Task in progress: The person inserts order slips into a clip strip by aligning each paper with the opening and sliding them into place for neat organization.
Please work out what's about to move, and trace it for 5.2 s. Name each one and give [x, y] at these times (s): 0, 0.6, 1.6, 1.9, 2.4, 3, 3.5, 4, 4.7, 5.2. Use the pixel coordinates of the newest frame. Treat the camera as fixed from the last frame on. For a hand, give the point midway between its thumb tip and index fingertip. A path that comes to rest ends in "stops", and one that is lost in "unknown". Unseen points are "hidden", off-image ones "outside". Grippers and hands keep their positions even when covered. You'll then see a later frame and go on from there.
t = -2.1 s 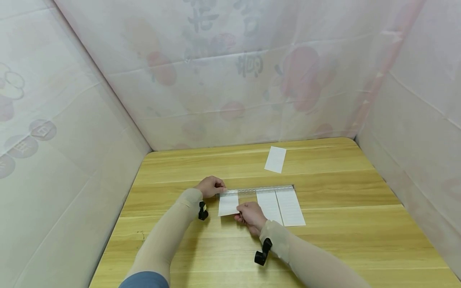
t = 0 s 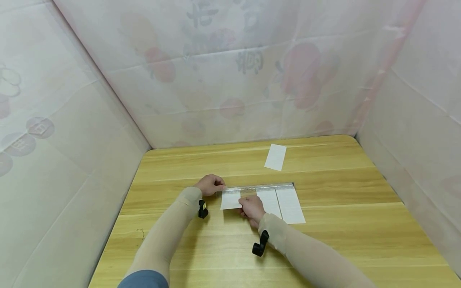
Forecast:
white paper order slip: [231, 200] [232, 199] [235, 198] [235, 197] [237, 197] [239, 197] [240, 196] [242, 196] [244, 196] [245, 196]
right hand: [244, 205] [246, 204] [248, 202] [249, 202] [251, 202] [252, 201] [254, 200] [255, 200] [258, 200] [260, 200]

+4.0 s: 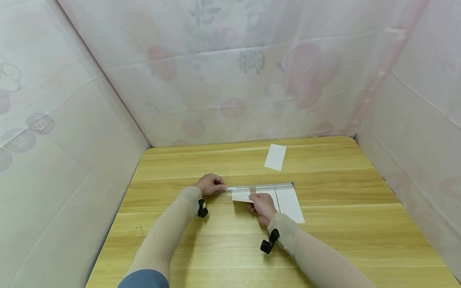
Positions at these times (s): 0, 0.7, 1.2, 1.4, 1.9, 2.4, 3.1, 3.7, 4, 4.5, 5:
white paper order slip: [241, 195] [243, 196] [245, 196] [246, 196] [247, 196] [246, 202] [247, 200] [248, 209] stops
right hand: [255, 199] [257, 200] [259, 199] [260, 199] [260, 200] [261, 202] [261, 201] [259, 207] [250, 216] [251, 217] unknown

